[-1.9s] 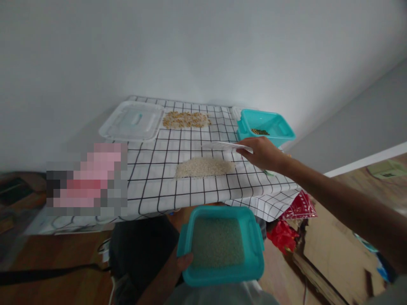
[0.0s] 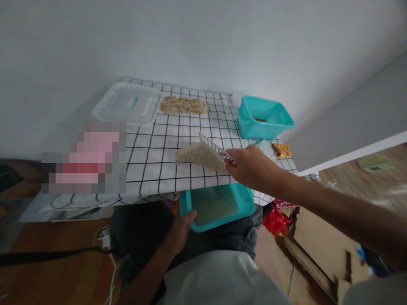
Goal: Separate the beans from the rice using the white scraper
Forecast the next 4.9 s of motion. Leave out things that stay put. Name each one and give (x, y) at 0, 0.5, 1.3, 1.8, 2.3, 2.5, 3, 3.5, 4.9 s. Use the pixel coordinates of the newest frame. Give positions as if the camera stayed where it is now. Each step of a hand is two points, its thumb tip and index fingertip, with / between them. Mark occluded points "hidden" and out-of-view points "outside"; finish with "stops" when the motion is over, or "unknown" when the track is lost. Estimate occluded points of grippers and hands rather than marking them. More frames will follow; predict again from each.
white slotted scraper: (216, 150) (213, 152) (204, 137) (204, 159) (203, 160) (206, 150) (186, 138) (190, 155) (165, 143)
teal container of rice: (217, 206) (215, 204) (214, 202) (209, 202) (206, 204) (208, 203) (204, 204) stops
pile of white rice: (201, 157) (199, 159) (199, 159) (197, 162) (195, 165) (195, 164) (195, 164) (193, 167) (188, 169)
left hand: (195, 209)/(198, 196) (194, 206)/(198, 195) (193, 203)/(197, 191) (188, 205)/(192, 192) (186, 205)/(188, 191) (185, 205)/(190, 192) (181, 206)/(184, 196) (180, 207)/(187, 198) (178, 207)/(181, 195)
right hand: (229, 160)/(231, 164) (223, 164)/(227, 169) (218, 144)/(216, 143) (219, 169)/(220, 170) (212, 177)/(219, 180) (217, 164)/(225, 171) (205, 143)/(199, 138) (211, 168)/(211, 169) (188, 141)/(179, 138)

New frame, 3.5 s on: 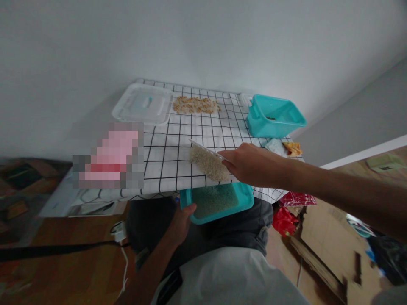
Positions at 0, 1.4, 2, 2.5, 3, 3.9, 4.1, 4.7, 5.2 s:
white slotted scraper: (207, 152) (183, 141) (201, 163) (206, 168) (209, 170) (186, 165) (192, 171) (193, 182) (175, 161)
teal container of rice: (217, 202) (216, 200) (215, 201) (213, 200) (211, 201) (205, 201) (206, 200) (200, 202) (204, 202)
pile of white rice: (209, 164) (204, 166) (205, 172) (205, 175) (202, 175) (201, 175) (203, 180) (197, 180) (192, 180)
left hand: (196, 203)/(201, 194) (193, 202)/(194, 192) (194, 202)/(197, 194) (192, 202)/(198, 193) (192, 201)/(196, 194) (185, 201)/(190, 194) (184, 202)/(189, 196) (184, 201)/(189, 196) (184, 208)/(181, 204)
right hand: (228, 165)/(227, 166) (205, 139)/(195, 136) (227, 167)/(215, 168) (229, 177)/(224, 181) (226, 183)/(227, 187) (216, 164)/(197, 159) (224, 175)/(206, 171) (226, 200)/(216, 197) (204, 155)/(187, 153)

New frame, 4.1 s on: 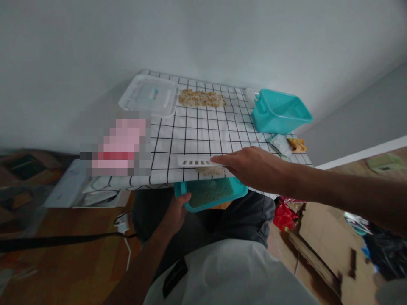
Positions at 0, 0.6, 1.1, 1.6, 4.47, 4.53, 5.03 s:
white slotted scraper: (200, 162) (202, 172) (183, 151) (196, 175) (374, 73) (371, 46) (295, 61)
teal container of rice: (211, 192) (205, 194) (209, 194) (205, 195) (292, 98) (299, 75) (273, 72)
pile of white rice: (211, 171) (204, 171) (199, 170) hidden hidden hidden hidden
left hand: (190, 193)/(194, 187) (189, 193)/(194, 187) (190, 198)/(187, 195) (186, 195)/(189, 189) (280, 75)/(278, 81) (287, 59)/(281, 66) (273, 52)/(269, 64)
right hand: (231, 167)/(213, 162) (234, 190)/(224, 187) (212, 147)/(196, 144) (227, 177)/(213, 176) outside/(379, 60) outside/(381, 37) (309, 56)/(299, 61)

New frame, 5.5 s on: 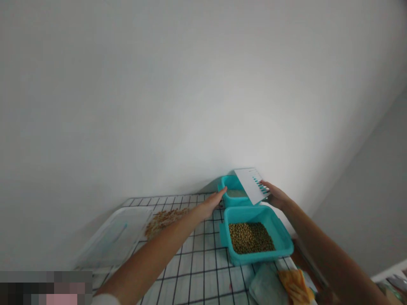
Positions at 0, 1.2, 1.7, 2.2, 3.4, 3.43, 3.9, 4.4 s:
white slotted scraper: hidden (167, 200) (171, 214) (171, 228) (186, 197) (186, 198) (183, 216) (185, 223)
pile of tan grain flakes: (166, 221) (166, 221) (169, 226) (173, 233) (176, 231) (176, 231) (177, 233) (181, 234)
left hand: (226, 189)/(230, 194) (162, 200)/(167, 199) (164, 216)/(170, 214) (162, 232)/(171, 226) (182, 198)/(182, 197) (181, 198)/(183, 198) (175, 215)/(180, 212) (176, 222)/(182, 220)

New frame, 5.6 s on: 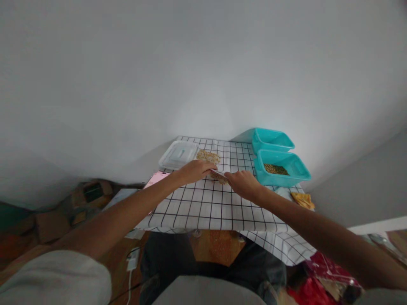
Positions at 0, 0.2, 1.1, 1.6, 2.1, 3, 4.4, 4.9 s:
white slotted scraper: (218, 174) (217, 177) (215, 163) (218, 174) (216, 162) (216, 161) (213, 170) (213, 164)
left hand: (212, 171)/(218, 170) (210, 175)/(216, 172) (209, 166)/(212, 162) (210, 176)/(214, 172) (208, 165)/(211, 162) (208, 162)/(211, 160) (206, 173)/(208, 169) (205, 168)/(208, 164)
right hand: (229, 181)/(229, 178) (229, 183)/(228, 182) (225, 163)/(220, 161) (235, 175)/(223, 170) (228, 162)/(219, 160) (228, 161)/(219, 159) (226, 169)/(218, 168) (225, 163)/(218, 162)

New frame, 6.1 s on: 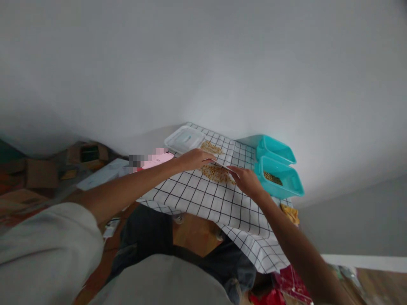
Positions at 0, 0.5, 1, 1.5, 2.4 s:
white slotted scraper: (222, 167) (220, 169) (212, 167) (227, 168) (289, 175)
left hand: (213, 162)/(218, 162) (210, 164)/(216, 164) (199, 168)/(206, 166) (216, 164)/(222, 164) (243, 143)/(242, 142)
right hand: (232, 173)/(227, 168) (232, 177)/(226, 171) (226, 170)/(216, 166) (240, 177)/(234, 169) (309, 181)/(302, 181)

